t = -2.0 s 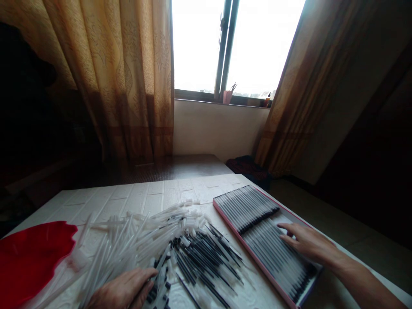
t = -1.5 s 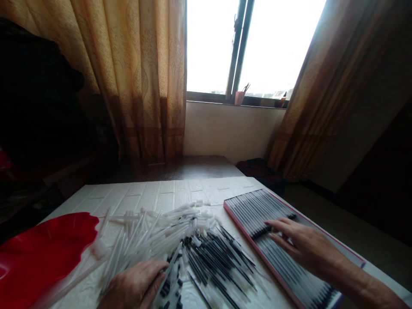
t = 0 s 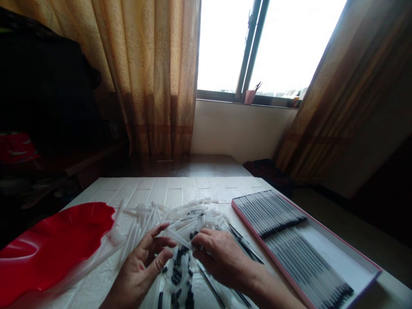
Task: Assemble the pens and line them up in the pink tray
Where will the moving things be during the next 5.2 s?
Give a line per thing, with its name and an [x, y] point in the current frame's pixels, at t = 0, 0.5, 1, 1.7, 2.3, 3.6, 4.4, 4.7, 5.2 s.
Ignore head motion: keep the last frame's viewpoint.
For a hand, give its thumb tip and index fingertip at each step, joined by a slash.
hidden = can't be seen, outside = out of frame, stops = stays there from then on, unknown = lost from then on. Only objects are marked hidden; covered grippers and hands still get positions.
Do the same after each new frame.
translucent white pen barrel: [179, 239] [159, 258] [166, 257] [177, 256] [183, 260] [175, 251] [178, 251] stops
black ink refill: hidden hidden [207, 278] [217, 246] [214, 255] hidden hidden hidden hidden
small black pen tip: hidden hidden hidden hidden hidden [196, 236] [196, 238] [194, 247] [189, 251]
left hand: [166, 246]/[167, 225] [156, 241]/[163, 246] [173, 260]/[177, 253] [178, 262]/[183, 252] [179, 265]/[186, 257] [171, 262]/[179, 249] [176, 261]/[181, 250] stops
right hand: [196, 253]/[196, 255] [193, 274]/[194, 276] [219, 284]/[218, 287] [219, 241]/[211, 238] [222, 255]/[208, 259] [206, 237]/[199, 240] [201, 239]/[197, 240] [197, 249]/[197, 251] [193, 253]/[190, 255]

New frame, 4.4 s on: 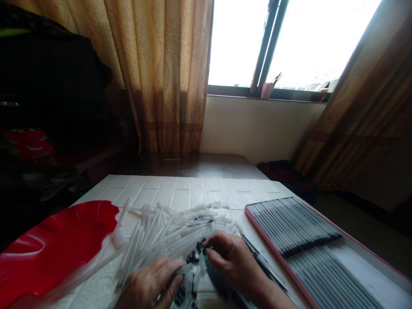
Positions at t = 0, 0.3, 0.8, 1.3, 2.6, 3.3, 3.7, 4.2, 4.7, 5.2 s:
translucent white pen barrel: [182, 270] [183, 270] [184, 271] [183, 271] [186, 274] [188, 273] [190, 278] stops
small black pen tip: [203, 250] [200, 261] [195, 266] [195, 267] [195, 272] stops
left hand: [179, 279]/[186, 264] [179, 280]/[187, 265] [180, 281]/[188, 267] [179, 280]/[188, 268] [179, 281]/[189, 268] [179, 283]/[189, 270] stops
right hand: [209, 251]/[204, 252] [204, 264]/[204, 267] [200, 269]/[195, 271] [200, 269]/[195, 272] [201, 278]/[196, 278] [202, 275]/[197, 275] [198, 272]/[215, 293] [199, 274]/[201, 283] [198, 269]/[209, 290] [198, 273]/[210, 289]

